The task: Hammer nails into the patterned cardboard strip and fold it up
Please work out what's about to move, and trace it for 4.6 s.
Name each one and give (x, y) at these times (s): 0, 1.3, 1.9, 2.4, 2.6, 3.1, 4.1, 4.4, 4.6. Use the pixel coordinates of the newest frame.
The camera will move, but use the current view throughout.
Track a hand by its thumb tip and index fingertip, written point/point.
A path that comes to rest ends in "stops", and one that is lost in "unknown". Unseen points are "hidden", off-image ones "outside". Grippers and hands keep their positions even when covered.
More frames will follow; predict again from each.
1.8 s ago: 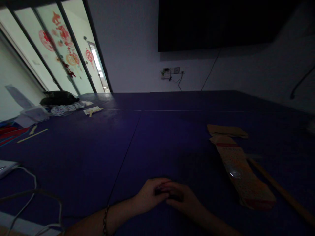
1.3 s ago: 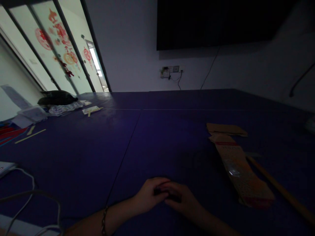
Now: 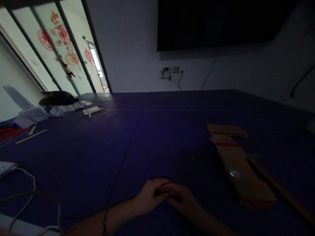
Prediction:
patterned cardboard strip: (240, 170) (240, 170) (240, 170) (240, 170) (240, 170) (239, 169) (191, 170) (184, 172) (184, 172)
right hand: (167, 199)/(160, 193) (168, 198)/(161, 192) (168, 197)/(160, 192) (170, 188)/(164, 190) (196, 162)/(191, 158) (218, 161)/(243, 154) (184, 173)/(194, 159) (175, 173)/(184, 161) (172, 173)/(186, 162)

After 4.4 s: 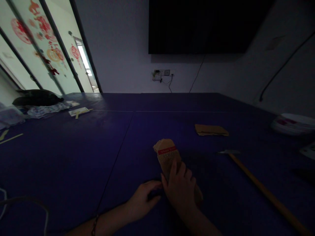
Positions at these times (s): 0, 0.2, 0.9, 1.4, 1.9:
patterned cardboard strip: (175, 171) (175, 171) (173, 178) stops
left hand: (159, 199)/(166, 186) (159, 199)/(166, 187) (157, 197)/(161, 179) (158, 200)/(163, 180) (158, 199)/(163, 181)
right hand: (166, 173)/(175, 161) (164, 173)/(176, 162) (193, 137)/(197, 129) (196, 133)/(202, 132) (205, 132)/(204, 127)

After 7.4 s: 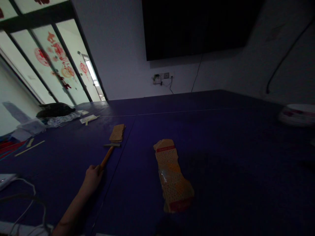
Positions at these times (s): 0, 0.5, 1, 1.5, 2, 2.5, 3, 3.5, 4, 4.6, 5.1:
patterned cardboard strip: (171, 173) (171, 173) (173, 173) (167, 180) (168, 180) (167, 183) stops
left hand: (101, 170)/(101, 170) (122, 167)/(121, 159) (163, 155)/(162, 150) (163, 160)/(164, 156) (164, 163)/(165, 158) stops

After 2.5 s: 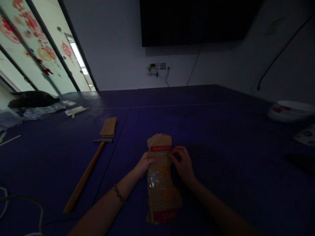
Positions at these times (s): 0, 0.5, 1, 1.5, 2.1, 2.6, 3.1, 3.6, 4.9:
right hand: (171, 154)/(171, 156) (172, 154)/(172, 156) (170, 154)/(170, 155) (177, 151)/(176, 151) (170, 155)/(170, 156) (169, 156)/(169, 157) (184, 148)/(182, 154) (167, 157)/(167, 155) (168, 157)/(168, 158)

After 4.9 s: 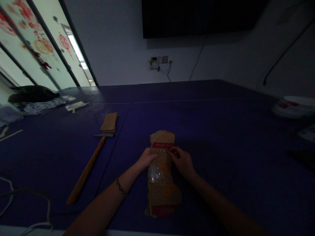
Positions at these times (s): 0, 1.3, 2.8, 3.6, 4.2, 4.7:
right hand: (169, 152)/(169, 153) (184, 147)/(184, 149) (169, 152)/(169, 153) (183, 149)/(184, 152) (166, 155)/(167, 153) (168, 154)/(168, 155)

